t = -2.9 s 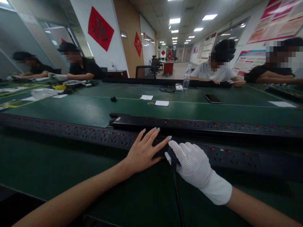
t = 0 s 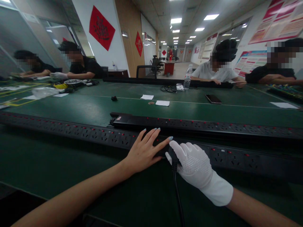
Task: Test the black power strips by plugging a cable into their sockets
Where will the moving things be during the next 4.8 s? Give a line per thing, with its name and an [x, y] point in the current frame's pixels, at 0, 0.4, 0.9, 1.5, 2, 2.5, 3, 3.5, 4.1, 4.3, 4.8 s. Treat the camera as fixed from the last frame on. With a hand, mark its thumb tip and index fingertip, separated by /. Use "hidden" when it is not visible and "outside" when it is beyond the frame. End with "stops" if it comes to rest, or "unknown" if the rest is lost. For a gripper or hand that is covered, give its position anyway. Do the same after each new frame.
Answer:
black power cable with plug: [174, 161] [174, 161] [174, 161] [175, 163] [187, 162] [224, 162] [194, 158] [185, 162] stops
right hand: [172, 154]/[172, 143] [172, 153]/[172, 143] [172, 153]/[172, 142] [171, 152]/[171, 143] [181, 151]/[182, 143] [203, 147]/[202, 137] [182, 146]/[185, 138] [179, 151]/[182, 142] [180, 153]/[181, 143] stops

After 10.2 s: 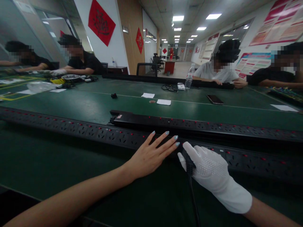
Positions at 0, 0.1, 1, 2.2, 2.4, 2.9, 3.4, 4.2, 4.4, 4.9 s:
black power cable with plug: [189, 165] [190, 165] [190, 163] [229, 186] [189, 154] [176, 147] [175, 152] [194, 170] stops
right hand: [184, 155]/[185, 145] [183, 155]/[185, 144] [184, 153]/[187, 144] [198, 167]/[197, 152] [177, 145]/[177, 138] [166, 140]/[174, 137] [166, 144]/[171, 137] [185, 156]/[189, 149] stops

